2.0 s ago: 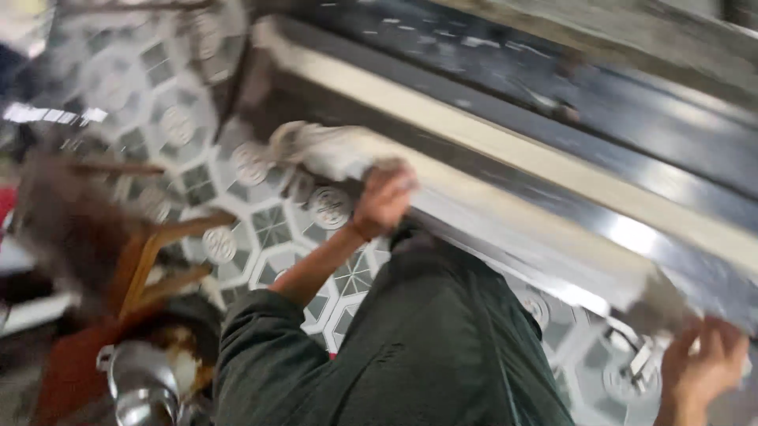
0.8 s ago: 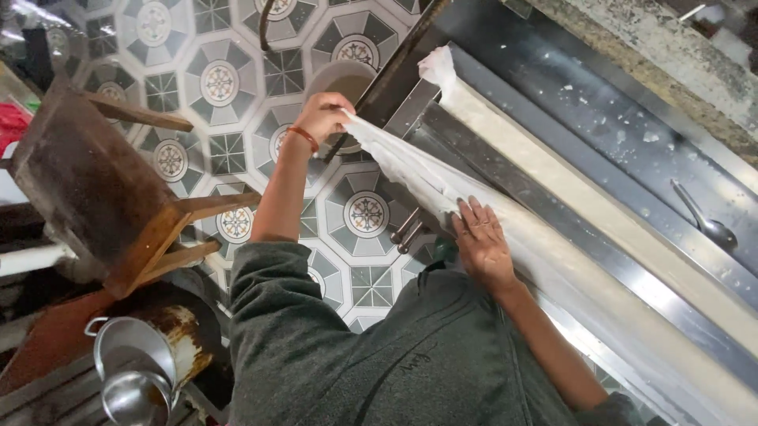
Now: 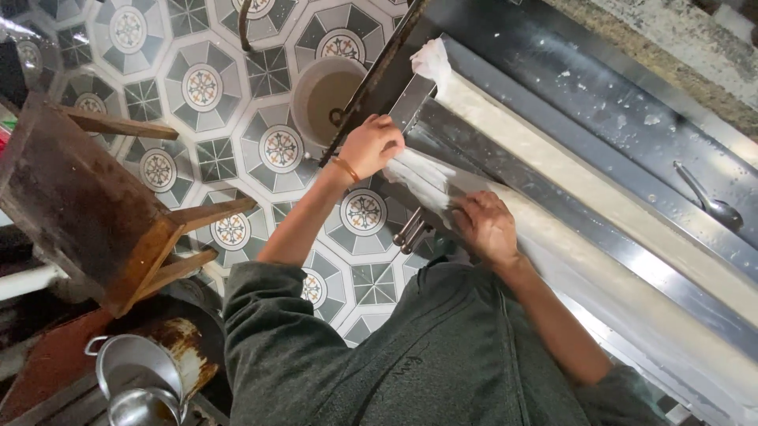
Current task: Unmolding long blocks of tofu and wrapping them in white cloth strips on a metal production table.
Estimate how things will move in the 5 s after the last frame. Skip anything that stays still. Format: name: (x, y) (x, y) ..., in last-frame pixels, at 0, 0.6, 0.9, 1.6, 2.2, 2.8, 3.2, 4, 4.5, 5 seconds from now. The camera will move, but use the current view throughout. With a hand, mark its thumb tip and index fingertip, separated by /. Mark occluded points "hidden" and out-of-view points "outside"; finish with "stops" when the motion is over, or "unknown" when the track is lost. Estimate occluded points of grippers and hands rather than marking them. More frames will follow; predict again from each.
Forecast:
long tofu block in white cloth: (568, 260) (559, 250) (562, 256) (619, 288) (634, 310) (641, 307) (706, 350) outside outside outside
left hand: (399, 150)/(397, 149) (388, 176)/(380, 189) (416, 199)/(411, 210) (406, 203)/(408, 204) (411, 183)/(418, 183) (455, 117)/(460, 80) outside outside outside outside
right hand: (453, 211)/(458, 201) (464, 213)/(462, 209) (481, 229)/(476, 218) (483, 225)/(480, 225) outside outside outside outside outside outside

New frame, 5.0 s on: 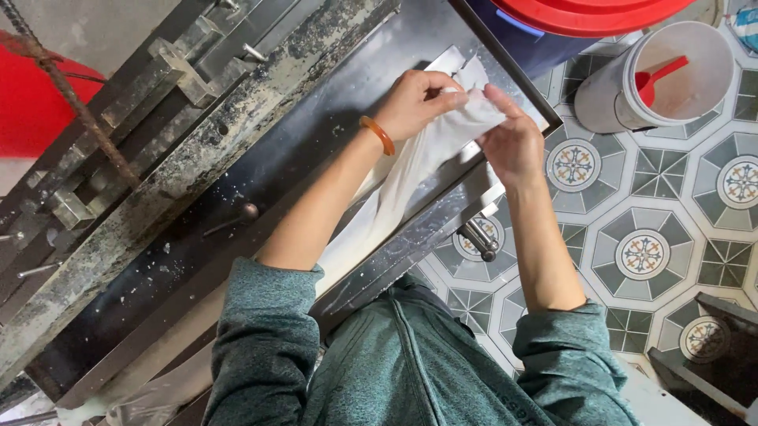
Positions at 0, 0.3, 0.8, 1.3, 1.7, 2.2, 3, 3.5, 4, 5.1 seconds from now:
long tofu block in white cloth: (343, 251) (348, 248) (352, 246) (353, 247) (333, 268) (296, 299) (274, 306) (262, 322) (262, 322) (176, 399)
left hand: (466, 97)/(461, 108) (488, 131)/(482, 100) (503, 85)/(503, 85) (493, 141)/(487, 121) (500, 145)/(499, 92) (392, 212)/(427, 185) (279, 302)/(277, 290) (274, 321)/(269, 314) (284, 312)/(284, 310) outside
right hand: (497, 120)/(487, 89) (472, 127)/(475, 134) (496, 121)/(503, 114) (513, 87)/(513, 74) (390, 217)/(417, 166) (403, 210)/(410, 200) (388, 239)/(395, 204) (335, 297)/(330, 270) (297, 335)/(279, 323) outside

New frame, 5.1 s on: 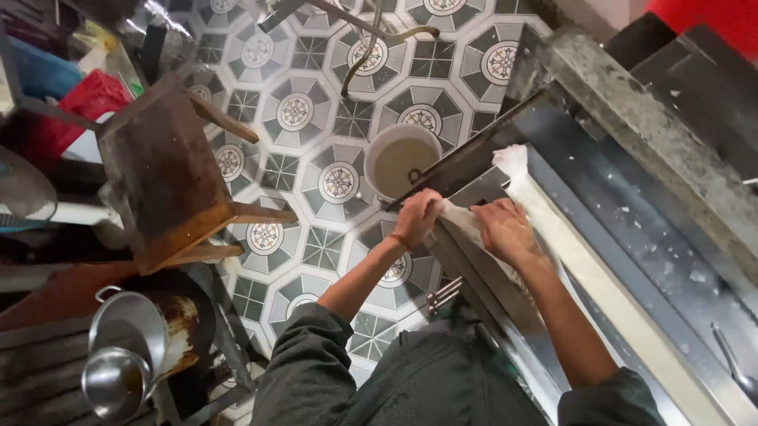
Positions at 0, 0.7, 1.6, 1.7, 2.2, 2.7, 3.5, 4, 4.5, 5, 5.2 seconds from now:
long tofu block in white cloth: (539, 302) (524, 297) (598, 359) (605, 370) (651, 411) outside outside outside stops
long tofu block in white cloth: (622, 314) (622, 314) (622, 314) (622, 314) (622, 314) (622, 314) (622, 314) (635, 340) (636, 363) (634, 368) (640, 373)
left hand: (444, 201)/(443, 201) (449, 212)/(460, 185) (542, 297)/(522, 260) (541, 282)/(513, 270) (538, 286)/(532, 252) (528, 291)/(524, 278) (585, 425)/(613, 399) (520, 177)/(528, 170) (508, 176)/(517, 175) (515, 152)/(506, 156) (522, 170)/(519, 172)
right hand: (481, 222)/(477, 215) (459, 194)/(457, 187) (466, 201)/(468, 209) (476, 211)/(479, 217) (550, 241)/(555, 244) (647, 358)/(638, 351) outside (636, 364)/(639, 343) (586, 266)/(591, 246) (580, 273)/(582, 259) (595, 280)/(592, 269)

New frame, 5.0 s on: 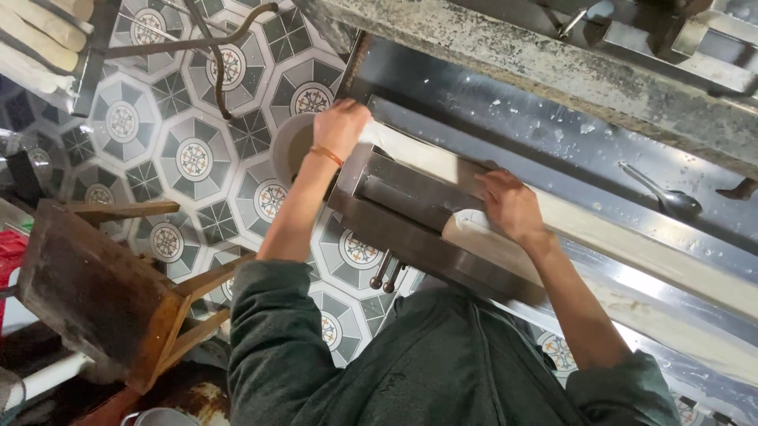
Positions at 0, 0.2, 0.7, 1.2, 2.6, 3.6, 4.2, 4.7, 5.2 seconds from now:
long tofu block in white cloth: (586, 231) (592, 232) (582, 232) (588, 245) (550, 221) (565, 247) (547, 253) (546, 228) (568, 242)
left hand: (366, 116)/(360, 124) (381, 130)/(380, 132) (381, 124)/(380, 126) (364, 128)/(358, 120) (371, 142)/(370, 140) (319, 164)/(327, 161) (312, 183)/(310, 186) (339, 145)/(338, 138) (341, 139)/(343, 135)
right hand: (482, 193)/(477, 179) (494, 194)/(488, 185) (484, 191)/(491, 183) (711, 281)/(712, 277) (716, 256)/(717, 241) outside unknown

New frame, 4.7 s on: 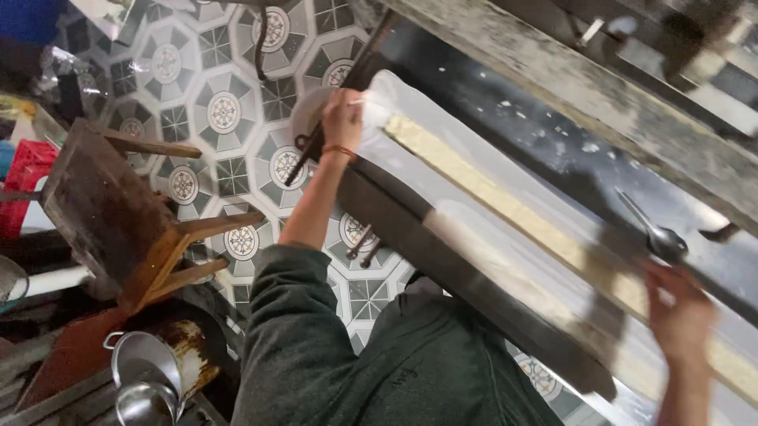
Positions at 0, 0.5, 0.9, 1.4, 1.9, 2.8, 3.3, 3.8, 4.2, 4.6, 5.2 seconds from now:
long tofu block in white cloth: (551, 237) (545, 234) (601, 270) (695, 336) (645, 310) (629, 292) (625, 296) (686, 336) (687, 337) (687, 337) (642, 308)
left hand: (361, 106)/(361, 99) (363, 96)/(366, 94) (466, 146)/(474, 157) (457, 145)/(469, 148) (416, 133)/(428, 134) (355, 149)/(348, 129) (379, 151)/(378, 134) (463, 193)/(472, 175) (500, 233)/(512, 203) (513, 260)/(522, 220) (472, 170)/(478, 155)
right hand: (647, 278)/(641, 263) (412, 152)/(416, 127) (447, 182)/(470, 154) (543, 259)/(556, 242) (474, 240)/(488, 203) (460, 147)/(461, 138) (461, 154)/(469, 110) (570, 249)/(581, 236) (586, 273)/(588, 265) (547, 260)/(563, 247) (561, 219)/(567, 215)

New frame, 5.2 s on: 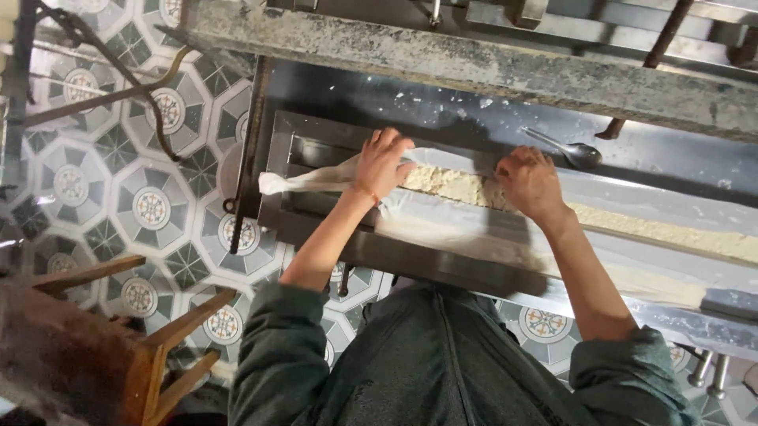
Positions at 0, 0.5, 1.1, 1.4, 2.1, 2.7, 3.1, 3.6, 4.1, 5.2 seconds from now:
long tofu block in white cloth: (598, 220) (598, 216) (633, 224) (622, 226) (596, 222) (657, 220) (646, 227) (571, 214) (552, 214) (527, 206)
left hand: (407, 164)/(406, 149) (404, 182)/(425, 173) (401, 144)/(405, 142) (395, 135)/(398, 135) (738, 234)/(741, 229) outside outside (590, 240)/(588, 203) (557, 250)/(571, 220) (378, 203)/(376, 190)
right hand: (502, 174)/(504, 169) (507, 204)/(499, 195) (570, 196)/(573, 193) (662, 214)/(664, 210) outside outside outside outside/(757, 228) unknown

